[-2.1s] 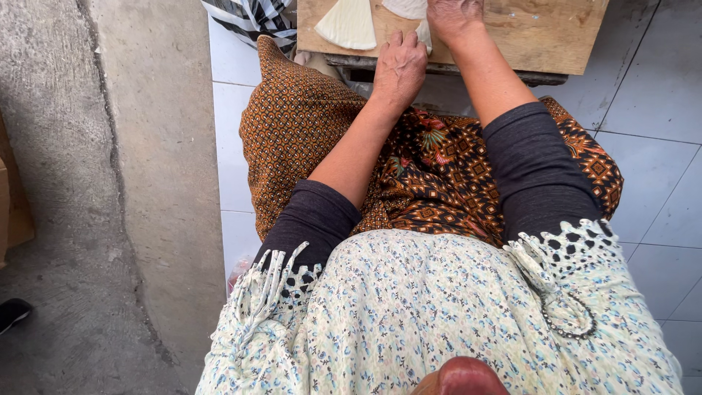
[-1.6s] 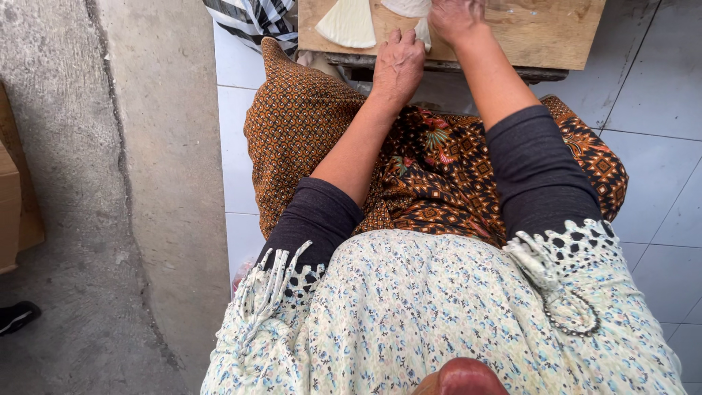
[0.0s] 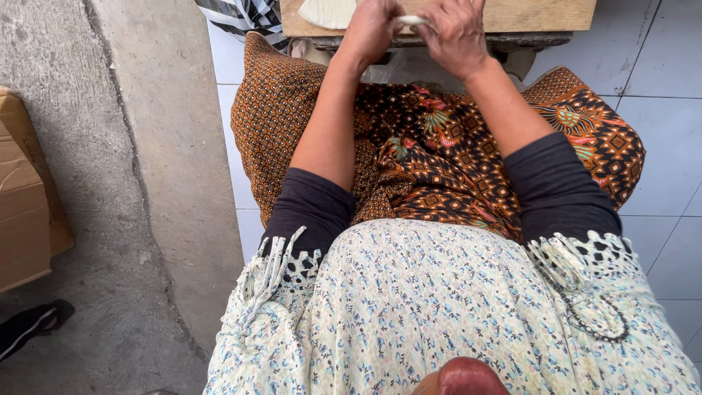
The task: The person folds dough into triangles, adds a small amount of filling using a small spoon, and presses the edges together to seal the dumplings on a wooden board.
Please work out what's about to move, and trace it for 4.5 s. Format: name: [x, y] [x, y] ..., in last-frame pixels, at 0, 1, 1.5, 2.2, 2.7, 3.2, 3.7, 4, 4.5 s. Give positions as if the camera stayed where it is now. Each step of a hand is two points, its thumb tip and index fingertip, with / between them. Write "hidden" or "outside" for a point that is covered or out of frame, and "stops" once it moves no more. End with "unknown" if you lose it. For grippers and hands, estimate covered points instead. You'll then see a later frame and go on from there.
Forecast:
triangular dough wrapper stack: [326, 12] [326, 12] [326, 12] [338, 16] [374, 1] [395, 19] [414, 18] [421, 27] [423, 26]
left hand: [397, 22]/[399, 18] [387, 25]/[387, 7] [393, 11]/[395, 2] outside/[297, 13] outside/[382, 5] [386, 3]/[390, 10] [407, 6]/[417, 12] [406, 3]/[416, 6] [418, 4]/[414, 10]

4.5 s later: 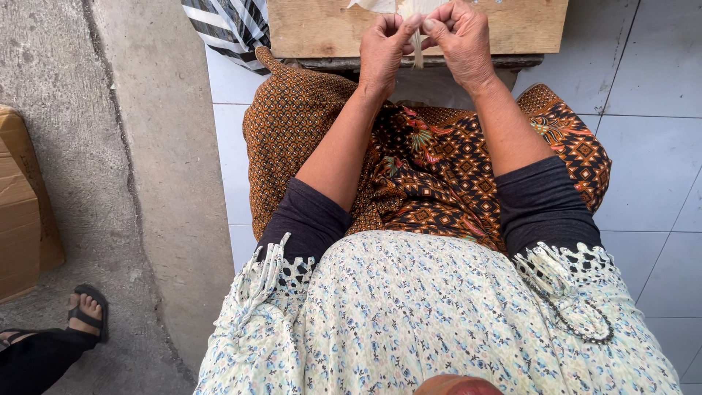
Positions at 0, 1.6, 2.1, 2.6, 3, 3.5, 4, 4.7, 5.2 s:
triangular dough wrapper stack: [417, 39] [404, 33] [403, 34] [402, 40] [401, 40] [406, 39] [400, 29] [399, 22] [395, 23]
left hand: [412, 19]/[408, 25] [394, 15]/[396, 23] [396, 16]/[398, 25] [393, 18]/[395, 27] [398, 22]/[401, 29] [394, 19]/[399, 26] [396, 13]/[394, 13] [385, 9]/[390, 8] [385, 11]/[387, 10]
right hand: [426, 18]/[427, 22] [476, 5]/[482, 19] unknown

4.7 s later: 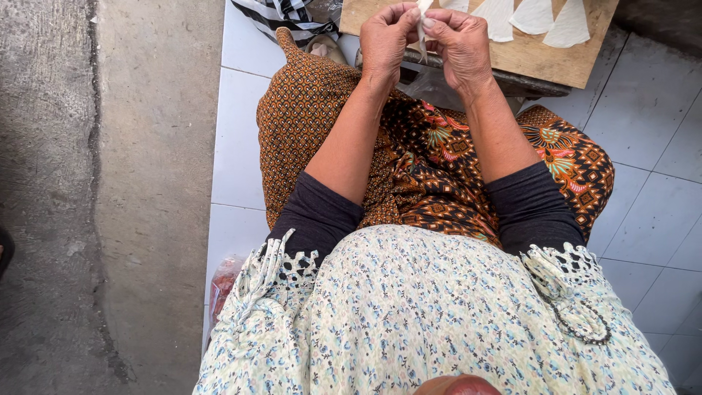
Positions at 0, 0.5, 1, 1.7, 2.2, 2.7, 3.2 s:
triangular dough wrapper stack: [423, 26] [419, 26] [368, 9] [385, 17] [383, 21] [383, 20] [438, 52]
left hand: [415, 9]/[418, 10] [414, 11]/[415, 11] outside outside outside outside/[368, 3] [429, 35]/[429, 26]
right hand: [430, 21]/[427, 16] [433, 19]/[427, 14] [420, 2]/outside [426, 12]/[431, 15] unknown

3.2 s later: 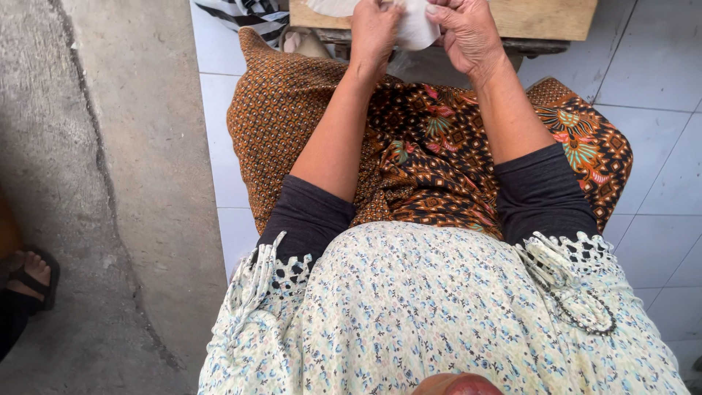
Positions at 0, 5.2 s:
triangular dough wrapper stack: [415, 24] outside
left hand: [403, 7]/outside [492, 62]/[484, 40]
right hand: [428, 9]/[429, 2] outside

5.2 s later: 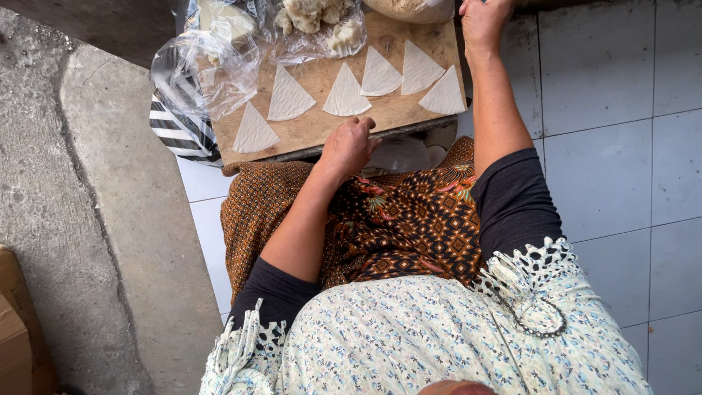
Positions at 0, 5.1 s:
left hand: [378, 140]/[369, 126] [281, 200]/[254, 186]
right hand: outside [482, 80]/[477, 81]

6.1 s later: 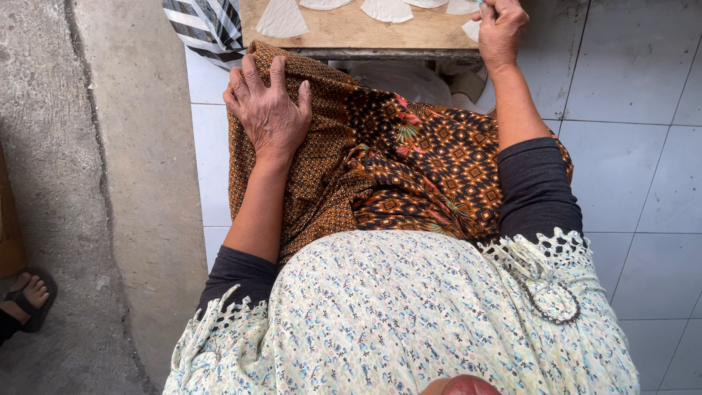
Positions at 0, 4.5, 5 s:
left hand: [305, 86]/[279, 58] [240, 97]/[221, 90] [240, 95]/[221, 89]

